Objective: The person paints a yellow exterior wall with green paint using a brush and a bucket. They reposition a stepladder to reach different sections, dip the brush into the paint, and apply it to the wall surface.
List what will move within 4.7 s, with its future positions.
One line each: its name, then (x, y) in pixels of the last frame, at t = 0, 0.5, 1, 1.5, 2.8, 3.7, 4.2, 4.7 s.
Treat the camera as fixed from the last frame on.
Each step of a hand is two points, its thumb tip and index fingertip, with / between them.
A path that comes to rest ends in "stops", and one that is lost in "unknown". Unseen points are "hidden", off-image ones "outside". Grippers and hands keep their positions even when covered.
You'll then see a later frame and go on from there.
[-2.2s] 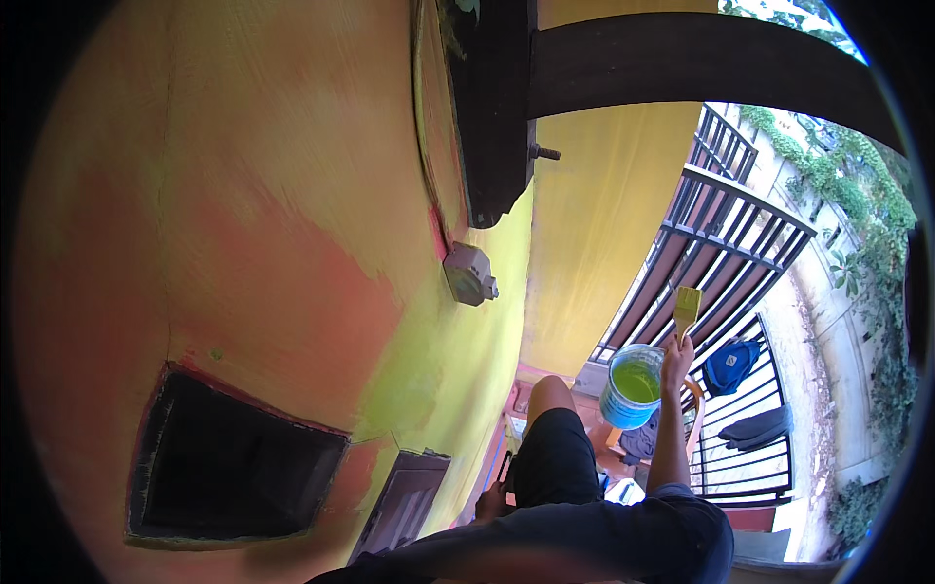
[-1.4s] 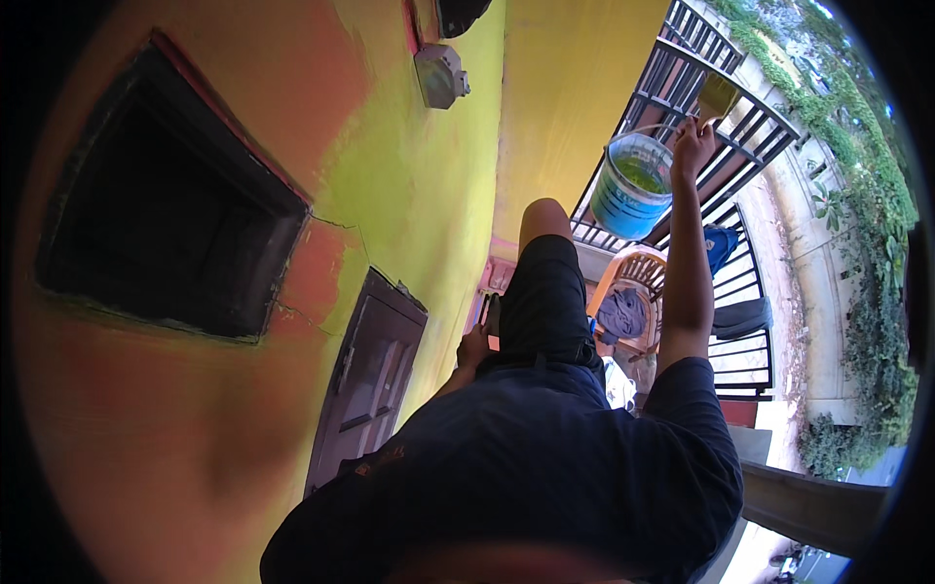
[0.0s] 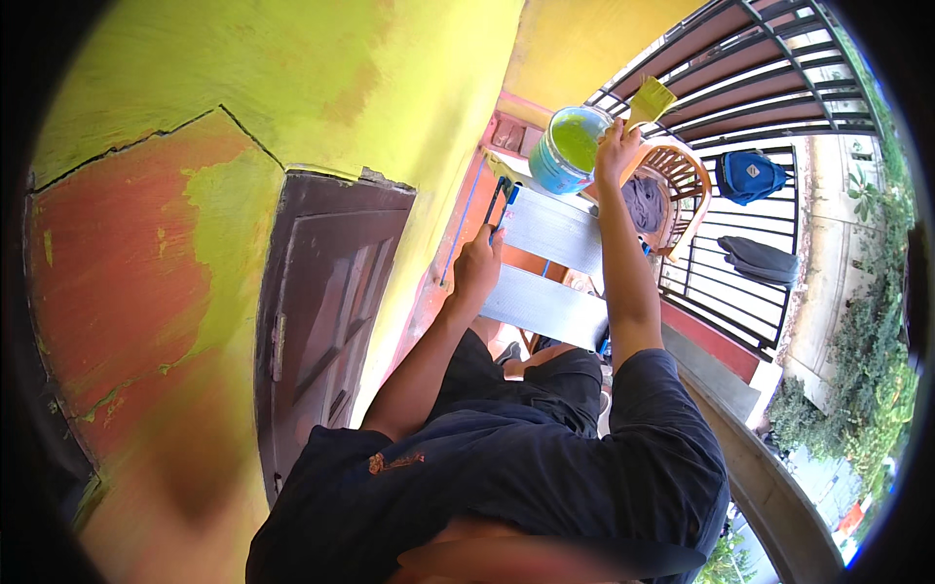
blue paint bucket: (568, 150) (569, 139) (564, 146) (633, 130) (655, 317) (607, 310) (559, 378) (514, 422)
wooden paintbrush: (649, 104) (648, 97) (656, 93) (765, 105) (707, 331) (671, 327) (599, 395) (558, 429)
left hand: (500, 233)/(492, 236) (504, 232)/(497, 234) (507, 230)/(499, 234) (500, 219)/(488, 222) (501, 239)/(502, 227) (462, 171)/(469, 161) unknown
right hand: (616, 119)/(617, 125) (616, 116)/(616, 118) (618, 111)/(618, 111) (727, 104)/(725, 106) (686, 325)/(685, 325) (650, 325)/(650, 323) (581, 392)/(582, 390) (541, 427)/(541, 425)

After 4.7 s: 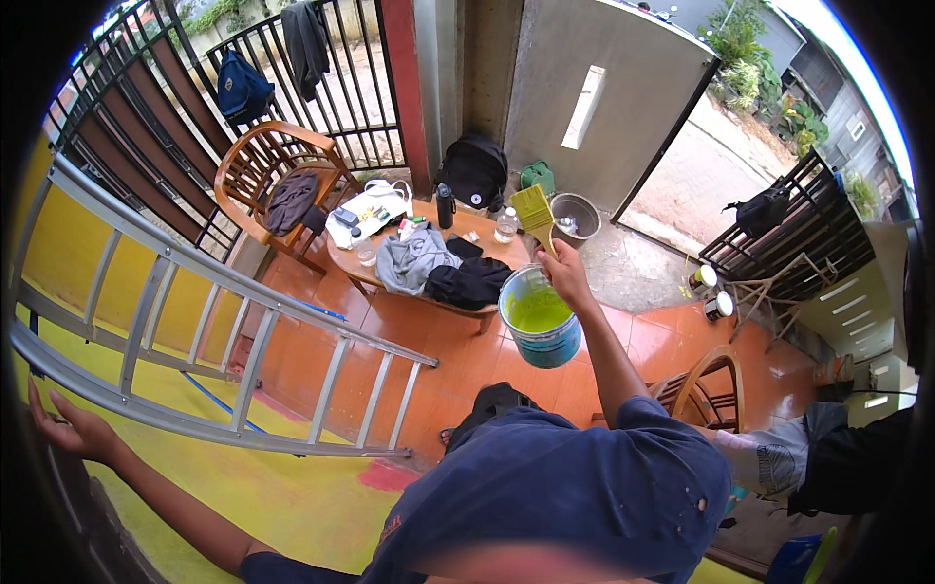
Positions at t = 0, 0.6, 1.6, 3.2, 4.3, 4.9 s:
blue paint bucket: (541, 317) (600, 296) (450, 208) (244, 211) (192, 241) (171, 243)
wooden paintbrush: (533, 213) (617, 229) (466, 142) (223, 164) (153, 206) (135, 229)
aluminium stepladder with blue hinges: (219, 336) (219, 336) (191, 353) (135, 387) (96, 371) (112, 330)
left hand: (70, 395)/(54, 383) (410, 334)/(402, 319) (192, 261)/(148, 290) (187, 341)/(153, 398) (207, 314)/(182, 369) (181, 269)/(175, 265)
right hand: (539, 252)/(537, 254) (614, 264)/(612, 263) (472, 173)/(470, 173) (236, 179)/(236, 180) (164, 219)/(164, 220) (148, 231)/(150, 230)

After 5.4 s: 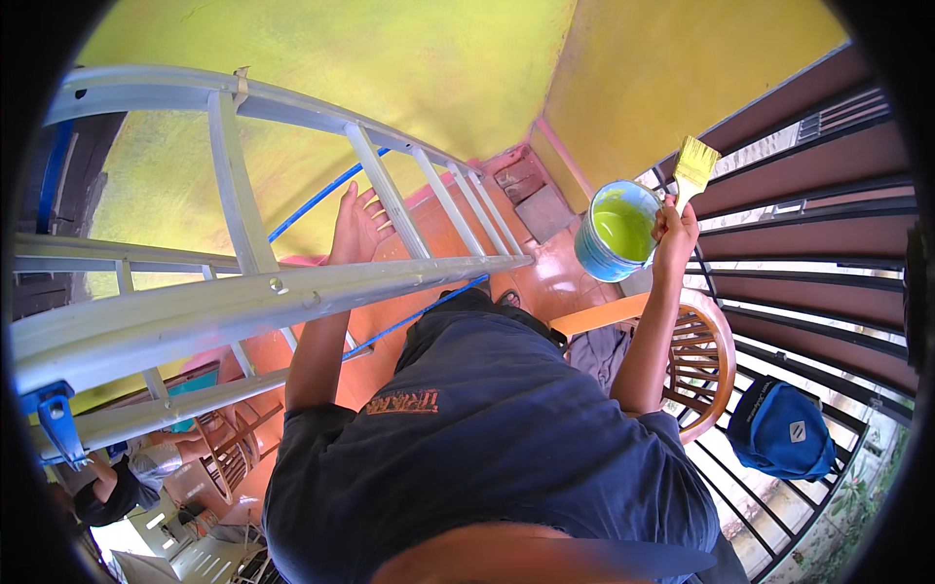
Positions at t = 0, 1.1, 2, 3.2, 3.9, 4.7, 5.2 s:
blue paint bucket: (619, 231) (579, 154) (544, 155) (510, 127) (493, 134) (507, 135) (512, 123)
wooden paintbrush: (692, 171) (625, 83) (557, 82) (475, 42) (444, 47) (458, 37) (464, 31)
aluminium stepladder with blue hinges: (248, 263) (267, 264) (268, 259) (224, 253) (328, 246) stops
left hand: (351, 187)/(384, 187) (391, 161)/(392, 170) (388, 156)/(389, 164) (377, 204)/(384, 199) (131, 228)/(64, 357) (132, 252)/(67, 348) (131, 256)/(77, 360)
right hand: (669, 197)/(667, 201) (620, 124)/(615, 124) (563, 123)/(559, 124) (491, 72)/(496, 79) (459, 79)/(466, 82) (476, 75)/(482, 80) (483, 69)/(487, 72)

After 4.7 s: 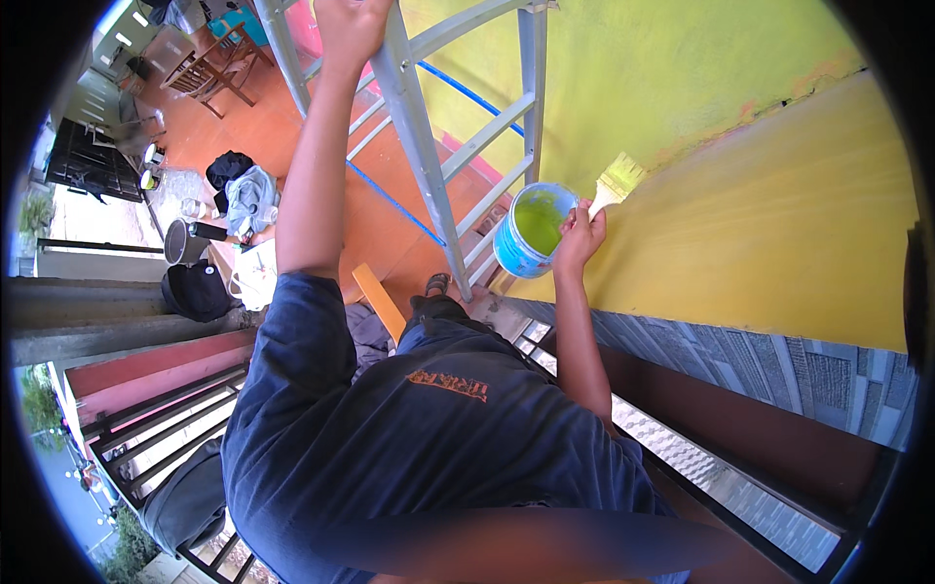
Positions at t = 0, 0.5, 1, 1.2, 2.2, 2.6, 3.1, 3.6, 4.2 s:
blue paint bucket: (535, 231) (546, 234) (544, 218) (542, 215) (534, 215) (530, 222) (526, 226) (523, 234) (554, 184)
wooden paintbrush: (617, 182) (623, 187) (622, 171) (616, 167) (599, 165) (606, 169) (594, 172) (593, 171) (661, 129)
left hand: outside outside outside outside (616, 471)/(658, 456) (705, 464)/(718, 452) (656, 490)/(666, 478) (308, 578)/outside unknown
right hand: (583, 200)/(580, 205) (589, 206)/(587, 209) (591, 187)/(588, 191) (586, 183)/(583, 188) (572, 185)/(568, 190) (576, 190)/(574, 192) (571, 192)/(568, 199) (566, 193)/(565, 197) (620, 140)/(617, 145)

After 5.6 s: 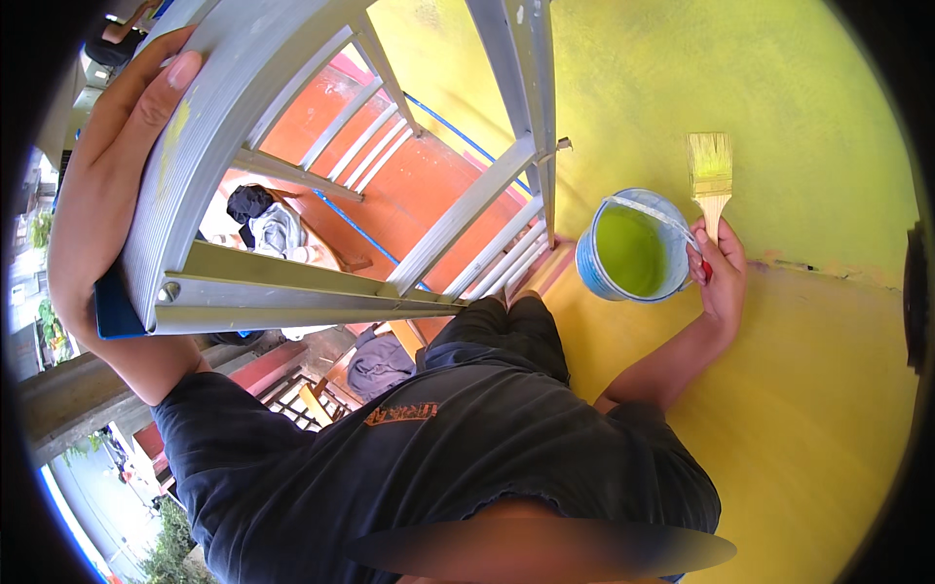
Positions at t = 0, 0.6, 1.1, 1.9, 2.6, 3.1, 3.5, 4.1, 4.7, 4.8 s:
blue paint bucket: (633, 247) (647, 242) (653, 244) (630, 251) (641, 265) (635, 280) (628, 301) (656, 339) (702, 432) (718, 451)
wooden paintbrush: (711, 177) (739, 185) (752, 184) (728, 170) (707, 160) (739, 141) (706, 153) (667, 156) (855, 238) (883, 257)
left hand: (184, 52)/(184, 36) (253, 53)/(241, 30) (290, 52)/(265, 37) outside (411, 1)/(359, 50) (437, 59)/(371, 113) (436, 95)/(378, 132) (392, 77)/(360, 101) (398, 56)/(369, 83) (398, 56)/(370, 82)
right hand: (699, 230)/(696, 228) (720, 229)/(718, 227) (726, 225)/(724, 221) (717, 226)/(712, 219) (726, 237)/(720, 227) (763, 249)/(754, 231) (740, 271)/(730, 256) (708, 299)/(680, 281) (810, 375)/(795, 356) (827, 393)/(814, 378)

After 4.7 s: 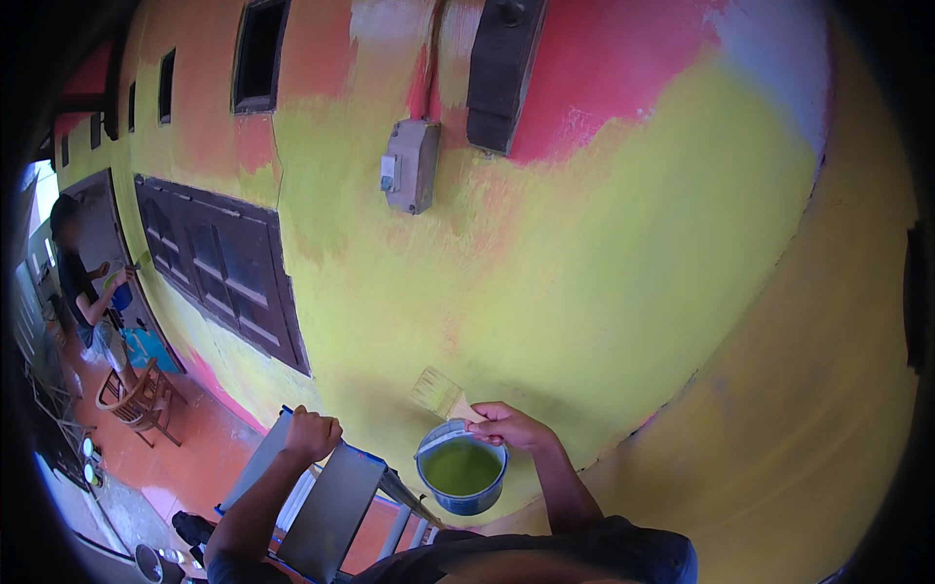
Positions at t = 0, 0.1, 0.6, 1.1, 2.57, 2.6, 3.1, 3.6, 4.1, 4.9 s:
blue paint bucket: (462, 467) (467, 465) (468, 456) (460, 455) (391, 415) (390, 415) (374, 408) (371, 397) (363, 390) (362, 393)
wooden paintbrush: (443, 397) (451, 391) (483, 370) (471, 371) (411, 355) (409, 354) (396, 354) (393, 319) (388, 300) (379, 290)
left hand: (334, 424)/(325, 435) (334, 424)/(325, 434) (335, 420)/(324, 436) (336, 423)/(324, 438) (295, 429)/(302, 449) (294, 429)/(302, 450) (293, 428)/(302, 453) (290, 426)/(298, 450) (282, 429)/(287, 459) (270, 440)/(277, 467)
right hand: (470, 428)/(466, 430) (477, 425)/(473, 427) (502, 413)/(498, 415) (491, 412)/(488, 413) (433, 377)/(432, 381) (432, 377)/(430, 380) (414, 370)/(416, 375) (414, 346)/(412, 350) (411, 330)/(409, 333) (406, 325)/(406, 330)

